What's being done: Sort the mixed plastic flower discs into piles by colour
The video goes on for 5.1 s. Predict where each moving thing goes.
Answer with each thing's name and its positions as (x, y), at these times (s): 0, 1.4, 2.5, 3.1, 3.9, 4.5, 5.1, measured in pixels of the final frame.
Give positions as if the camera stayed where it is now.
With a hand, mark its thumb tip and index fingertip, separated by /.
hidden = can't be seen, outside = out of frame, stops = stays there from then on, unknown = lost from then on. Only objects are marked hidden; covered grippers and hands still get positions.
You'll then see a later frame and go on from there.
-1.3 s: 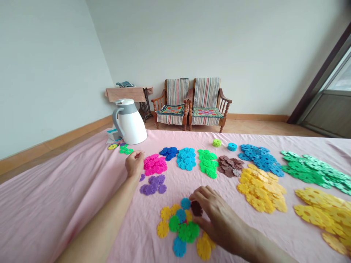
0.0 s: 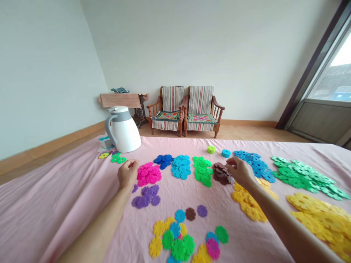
brown flower disc: (190, 214) (217, 169) hidden hidden hidden hidden hidden
purple flower disc: (202, 211) (202, 211) (185, 192) hidden hidden hidden hidden
bunch of mixed-colour flower discs: (174, 241) (174, 241) (174, 241) (174, 241) (174, 241) (177, 213) (186, 214)
left hand: (137, 162)/(138, 162) (138, 162)/(138, 162) (183, 191)/(180, 195) (145, 188)/(141, 192) (133, 169)/(133, 171) stops
right hand: (227, 165)/(226, 166) (221, 177)/(221, 179) (193, 198)/(193, 197) (190, 217)/(181, 214) (170, 236)/(164, 217) (180, 217)/(173, 215) (196, 243)/(187, 203)

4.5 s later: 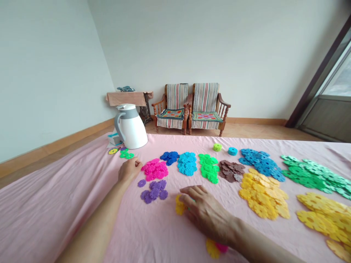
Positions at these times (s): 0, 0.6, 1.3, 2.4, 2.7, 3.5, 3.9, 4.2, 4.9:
bunch of mixed-colour flower discs: (184, 207) (194, 208) (197, 208) stops
green flower disc: hidden hidden (203, 198) (203, 199) (204, 200) (203, 203) (205, 205) (214, 177) hidden
right hand: (187, 210)/(180, 208) (203, 235)/(194, 198) (208, 198)/(202, 193) (211, 201)/(204, 199) (213, 200)/(210, 197) (211, 203)/(201, 201) (212, 204)/(209, 202) (214, 178)/(215, 177) (236, 232)/(227, 223)

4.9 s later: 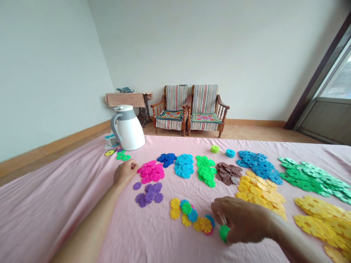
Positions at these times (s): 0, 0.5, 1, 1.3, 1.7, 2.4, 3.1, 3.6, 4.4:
green flower disc: (224, 233) (211, 181) hidden hidden hidden hidden hidden hidden hidden
green flower disc: (186, 208) (186, 208) (186, 207) (191, 204) (207, 182) hidden hidden hidden hidden
right hand: (232, 238)/(223, 228) (212, 182)/(211, 181) (192, 214)/(185, 210) (195, 205)/(193, 206) (207, 185)/(204, 182) (191, 204)/(186, 211) (197, 189)/(194, 192) (204, 219)/(199, 212) (199, 190)/(199, 190)

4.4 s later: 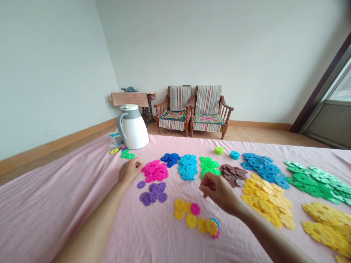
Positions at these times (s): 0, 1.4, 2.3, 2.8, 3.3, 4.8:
light blue flower disc: (216, 222) (201, 180) hidden hidden hidden hidden
pink flower disc: (195, 209) (195, 209) (194, 208) (194, 204) (192, 195) hidden
left hand: (141, 165)/(140, 167) (141, 165)/(141, 167) (141, 165)/(141, 167) (165, 167)/(166, 170) (192, 194)/(190, 199) (217, 247)/(217, 237)
right hand: (203, 191)/(204, 191) (205, 180)/(203, 180) (203, 209)/(198, 205) (202, 205)/(200, 203) (196, 197)/(197, 196) (219, 195)/(218, 197)

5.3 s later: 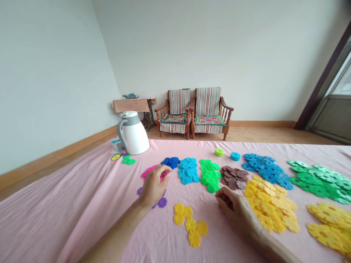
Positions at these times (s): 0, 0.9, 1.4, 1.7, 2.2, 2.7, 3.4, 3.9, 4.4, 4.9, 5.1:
yellow flower disc: (202, 228) (201, 226) (208, 227) (242, 215) hidden hidden hidden hidden hidden hidden hidden
yellow flower disc: (188, 212) (188, 212) (188, 212) (188, 212) (188, 212) (198, 215) (245, 200) hidden hidden hidden hidden
overlapping yellow flower discs: (193, 234) (193, 234) (193, 234) (193, 234) (193, 234) (193, 234) (193, 234) (195, 234) (225, 213) hidden hidden
left hand: (170, 175)/(174, 174) (176, 219)/(182, 212) (177, 218)/(182, 212) (181, 220)/(187, 215) (182, 219)/(188, 215) (178, 216)/(183, 212) (178, 216)/(183, 212) (178, 216)/(183, 212) (178, 216)/(184, 212) (179, 217)/(181, 213) (184, 217)/(187, 215)
right hand: (218, 199)/(219, 203) (210, 234)/(199, 226) (216, 233)/(205, 230) (243, 210)/(243, 220) (218, 209)/(210, 207) (206, 218)/(199, 214) (236, 195)/(235, 202) (201, 247)/(192, 228) (227, 206)/(227, 214) (224, 203)/(234, 216) (234, 189)/(244, 204)

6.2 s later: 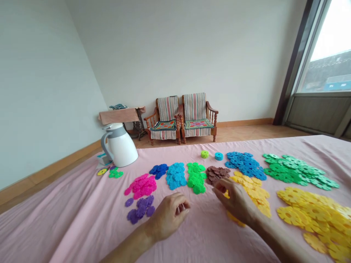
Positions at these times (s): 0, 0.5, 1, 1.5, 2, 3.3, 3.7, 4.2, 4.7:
pile of light blue flower discs: (176, 175) (176, 175) (176, 175) (176, 175) (178, 181) (177, 190) (173, 192) stops
pile of bright green flower discs: (196, 178) (196, 178) (196, 178) (196, 178) (196, 182) (193, 194) (197, 192) stops
left hand: (185, 212)/(191, 213) (179, 210)/(184, 212) (183, 217)/(183, 219) (178, 210)/(183, 206) (182, 165)/(184, 163) (178, 187)/(183, 179) (158, 185)/(166, 185) (154, 188)/(163, 188) unknown
right hand: (216, 188)/(218, 194) (218, 192)/(212, 193) (211, 196)/(208, 193) (206, 201)/(202, 197) (187, 164)/(187, 164) (190, 190)/(184, 182) (207, 180)/(200, 182) (212, 183)/(206, 186) (209, 184)/(202, 184)

